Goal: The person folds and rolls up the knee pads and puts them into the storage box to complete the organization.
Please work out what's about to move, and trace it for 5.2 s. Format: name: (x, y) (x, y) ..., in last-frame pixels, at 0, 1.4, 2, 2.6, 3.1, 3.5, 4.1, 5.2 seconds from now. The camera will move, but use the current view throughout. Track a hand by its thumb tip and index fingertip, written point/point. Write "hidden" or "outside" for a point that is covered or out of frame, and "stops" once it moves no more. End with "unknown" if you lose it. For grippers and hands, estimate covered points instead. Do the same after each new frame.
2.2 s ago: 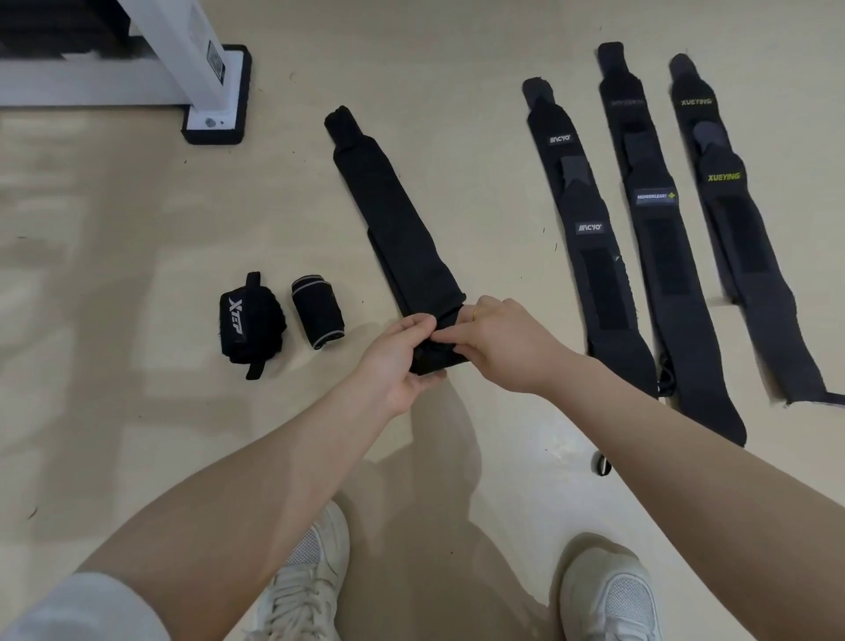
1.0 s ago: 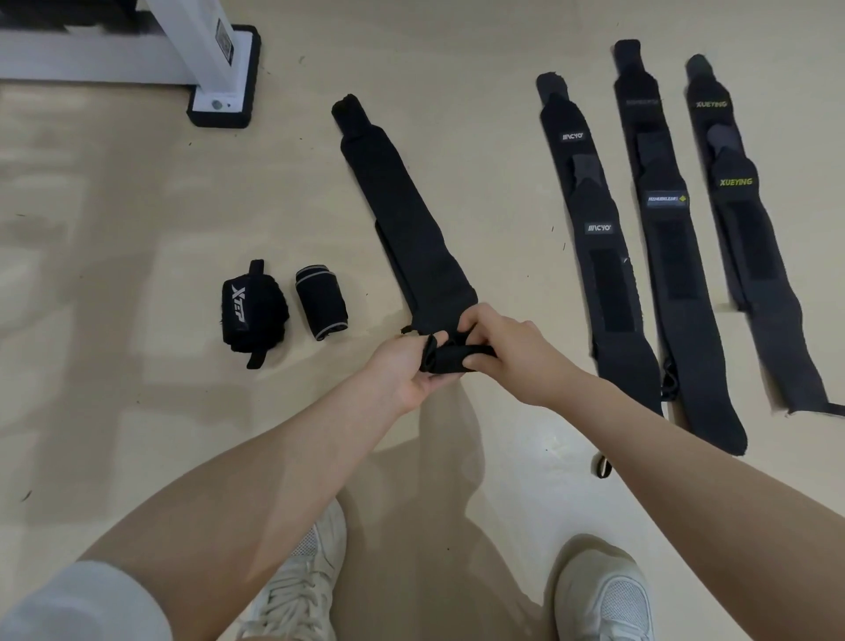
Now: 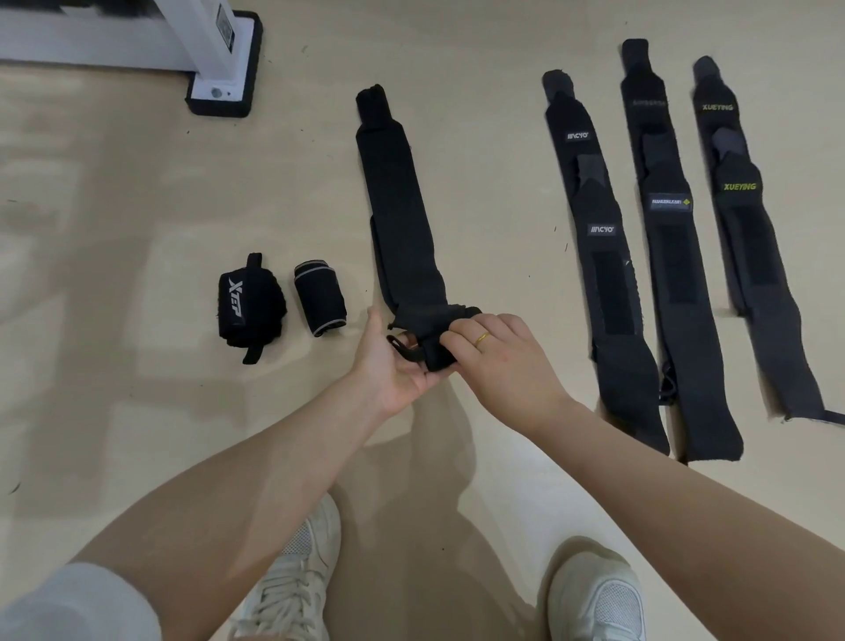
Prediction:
black wraps with yellow XUEYING logo: (404, 238) (405, 254) (399, 251) (400, 255) (403, 272) (413, 273) (406, 276) (404, 281)
left hand: (382, 302)/(444, 319) (428, 362)/(430, 353) (404, 339)/(412, 336) (407, 363)/(412, 357) (412, 395)/(424, 370) (405, 377)/(419, 363) (417, 359)/(422, 334) (418, 373)/(417, 340)
right hand: (475, 360)/(455, 346) (425, 354)/(422, 321) (399, 325)/(369, 312) (428, 354)/(437, 354) (444, 378)/(447, 375) (456, 389)/(439, 361) (434, 381)/(431, 371) (430, 350)/(433, 352)

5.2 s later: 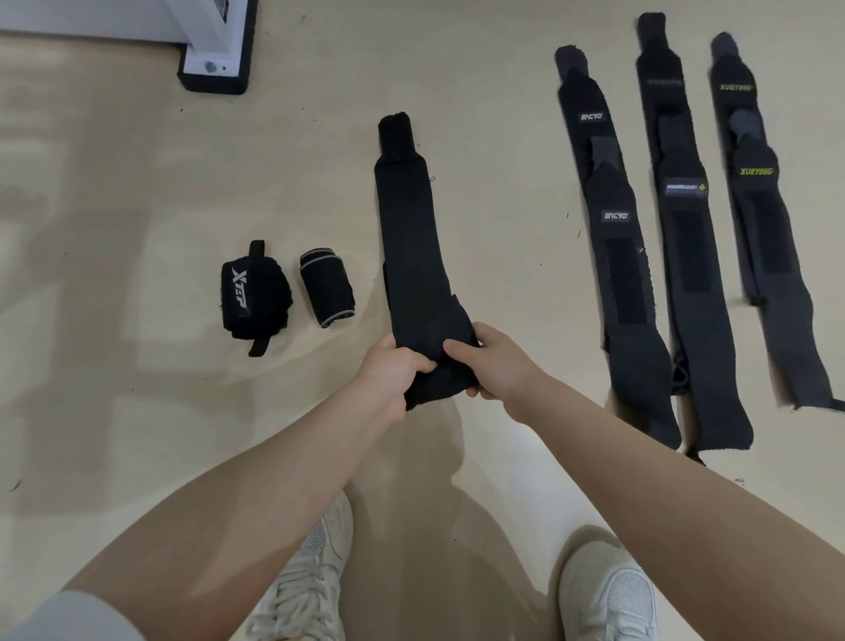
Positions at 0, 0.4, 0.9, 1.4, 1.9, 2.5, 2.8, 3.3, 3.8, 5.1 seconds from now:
black wraps with yellow XUEYING logo: (417, 271) (423, 278) (441, 276) (430, 286) (436, 309) (448, 336) (452, 309) (399, 298) (389, 329) (392, 294)
left hand: (432, 366)/(430, 332) (453, 366)/(456, 350) (447, 347)/(452, 344) (440, 345)/(440, 339) (445, 343)/(442, 320) (428, 359)/(431, 375) (422, 328)/(432, 322) (406, 338)/(405, 282) (390, 307)/(393, 297) (392, 324)/(397, 274)
right hand: (446, 343)/(448, 345) (480, 361)/(465, 347) (464, 348)/(458, 328) (455, 352)/(450, 328) (457, 343)/(457, 342) (445, 372)/(445, 343) (456, 327)/(450, 310) (462, 328)/(472, 311) (420, 314)/(436, 308) (386, 331)/(392, 254)

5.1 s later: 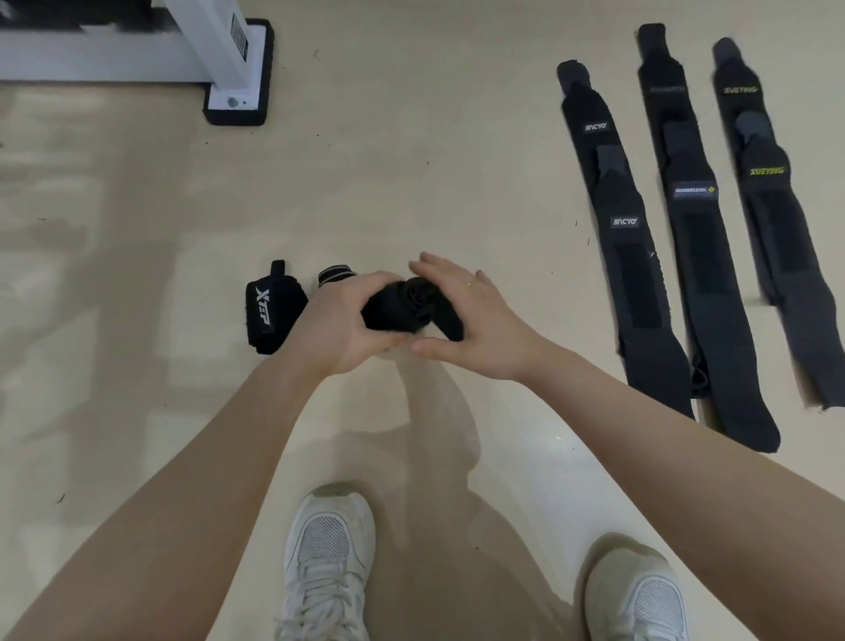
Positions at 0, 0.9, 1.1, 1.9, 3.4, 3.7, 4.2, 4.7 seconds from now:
black wraps with yellow XUEYING logo: (407, 307) (440, 330) (434, 323) (444, 337) (444, 303) (433, 298) (419, 318) (440, 309)
left hand: (408, 335)/(411, 287) (430, 297)/(417, 266) (424, 293)/(414, 258) (420, 276)/(437, 288) (437, 322)/(427, 284) (422, 318)/(416, 277) (411, 299)/(402, 295) (433, 303)/(429, 275)
right hand: (402, 342)/(406, 268) (452, 270)/(442, 276) (456, 265)/(429, 281) (453, 315)/(457, 283) (460, 264)/(438, 288) (472, 268)/(451, 262) (435, 341)/(431, 336) (452, 288)/(446, 298)

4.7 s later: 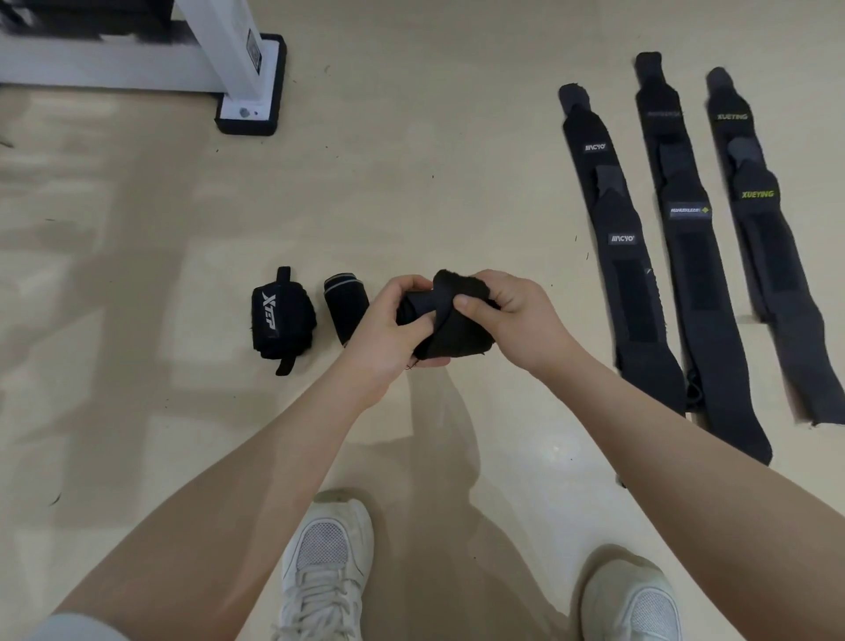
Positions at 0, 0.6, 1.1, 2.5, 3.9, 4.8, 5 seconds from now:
black wraps with yellow XUEYING logo: (446, 317) (457, 338) (437, 336) (425, 282) (421, 290) stops
left hand: (439, 311)/(436, 284) (467, 352)/(447, 328) (446, 345)/(420, 327) (412, 280)/(447, 283) (503, 341)/(518, 308) (601, 365)/(615, 325) (610, 358)/(622, 344)
right hand: (459, 298)/(453, 307) (480, 302)/(479, 299) (460, 319)/(463, 322) (436, 282)/(420, 272) (602, 349)/(607, 336) (636, 333)/(644, 330) (628, 333)/(617, 293)

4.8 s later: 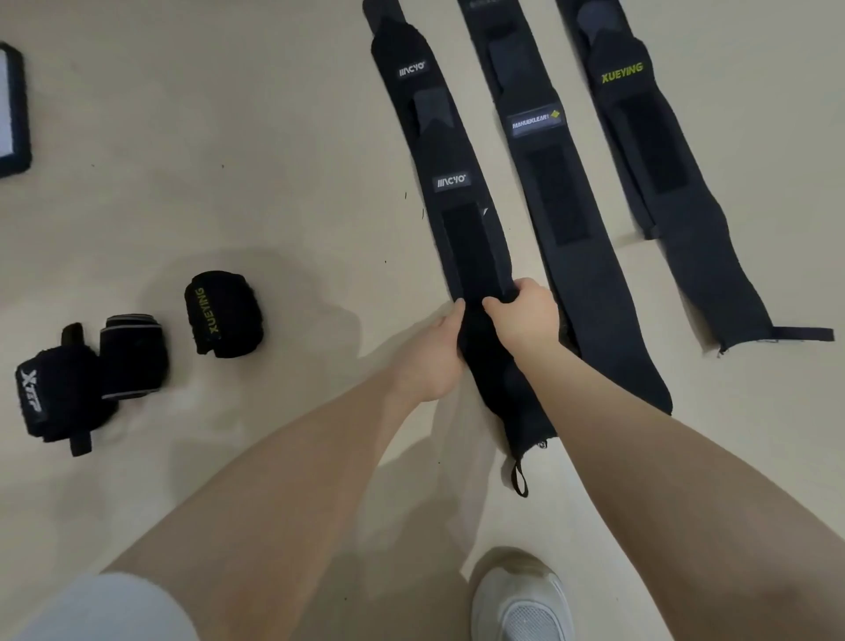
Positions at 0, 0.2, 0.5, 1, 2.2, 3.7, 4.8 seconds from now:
black wraps with white JINCYO logo: (467, 231) (442, 232) (379, 253) (388, 282) (376, 238) (364, 247) (361, 250)
left hand: (444, 350)/(460, 294) (450, 339)/(472, 314) (360, 334)/(371, 318) (367, 300)/(354, 268) (380, 260)/(329, 176) (376, 399)/(401, 373) (410, 456)/(412, 458)
right hand: (489, 296)/(505, 287) (464, 304)/(446, 256) (381, 357)/(382, 307) (410, 289)/(402, 263) (408, 192)/(394, 177) (422, 446)/(419, 421) (447, 449)/(451, 452)

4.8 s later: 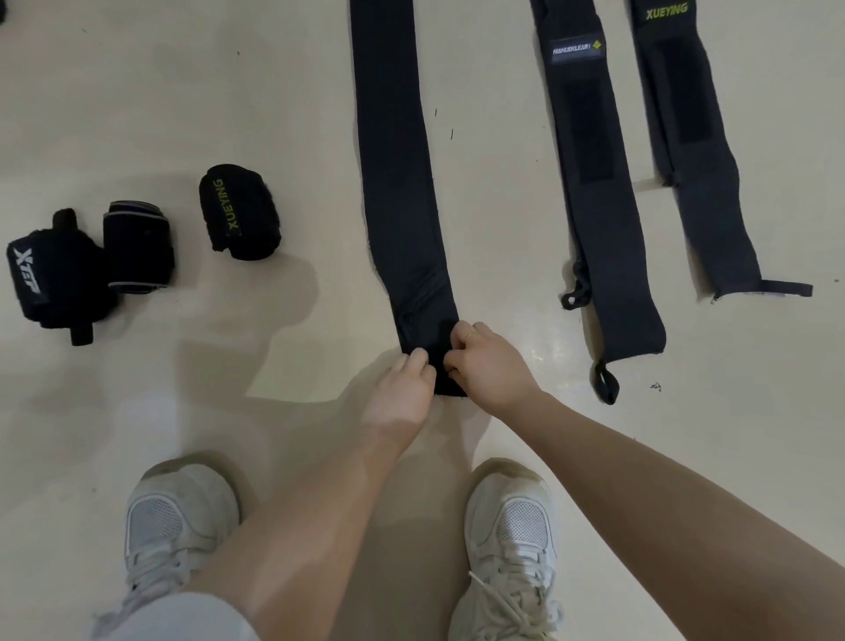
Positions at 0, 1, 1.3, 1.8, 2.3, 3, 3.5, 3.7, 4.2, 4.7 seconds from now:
left hand: (422, 371)/(423, 374) (418, 347)/(416, 344) (424, 349)/(412, 344) (407, 336)/(410, 336) (411, 305)/(408, 276) (419, 342)/(416, 319) (415, 319)/(410, 303) (411, 307)/(413, 284) (410, 313)/(416, 303) (415, 292)/(405, 292)
right hand: (456, 368)/(459, 372) (446, 362)/(455, 368) (439, 326)/(445, 327) (450, 355)/(464, 353) (449, 351)/(446, 345) (456, 337)/(451, 325) (467, 340)/(457, 336) (454, 297)/(444, 286) (462, 337)/(458, 331) (428, 285)/(427, 275)

